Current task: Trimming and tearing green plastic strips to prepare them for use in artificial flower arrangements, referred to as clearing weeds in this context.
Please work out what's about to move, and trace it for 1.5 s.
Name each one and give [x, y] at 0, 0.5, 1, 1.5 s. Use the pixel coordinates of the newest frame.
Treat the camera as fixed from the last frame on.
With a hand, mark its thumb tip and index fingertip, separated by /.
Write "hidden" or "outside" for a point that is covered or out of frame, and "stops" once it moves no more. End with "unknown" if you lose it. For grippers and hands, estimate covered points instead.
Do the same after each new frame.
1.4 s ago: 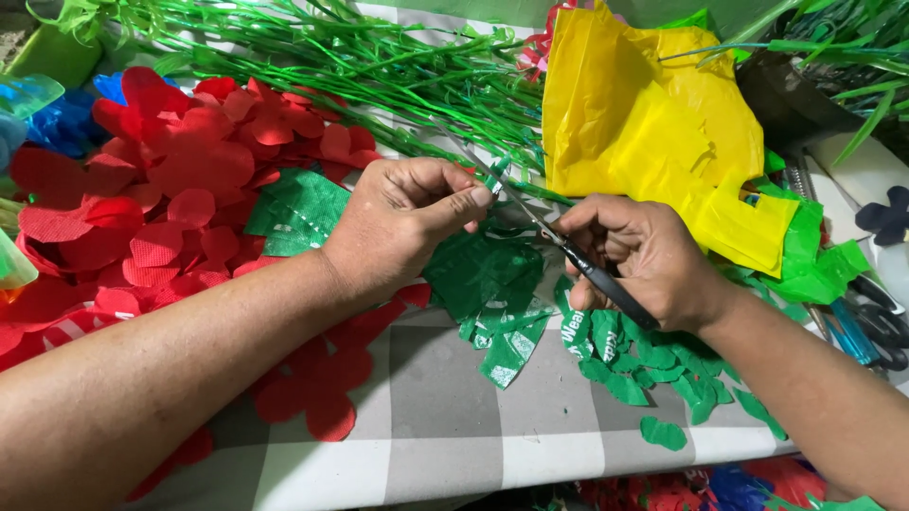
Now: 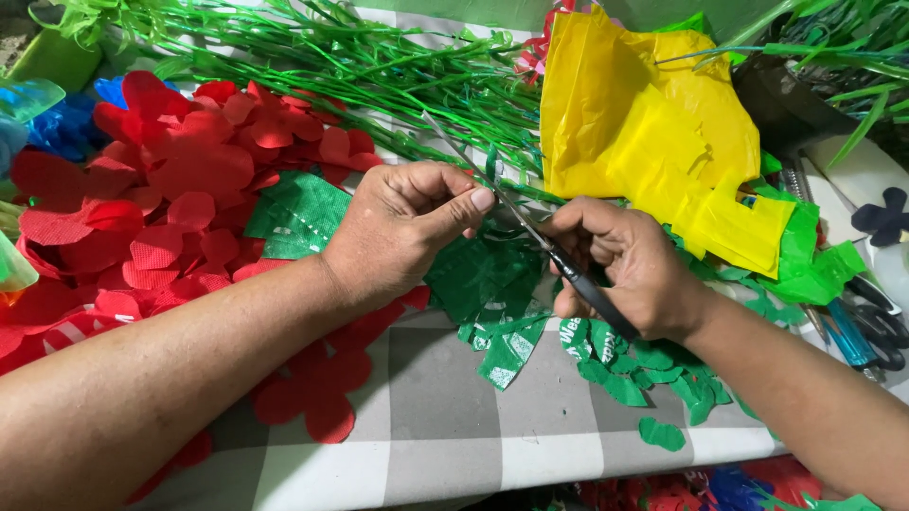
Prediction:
black-handled scissors: [554, 251] [559, 257] [559, 258] [592, 176]
right hand: [553, 306]/[544, 248] [563, 312]/[549, 245] [559, 320]/[550, 248] [585, 249]/[595, 166]

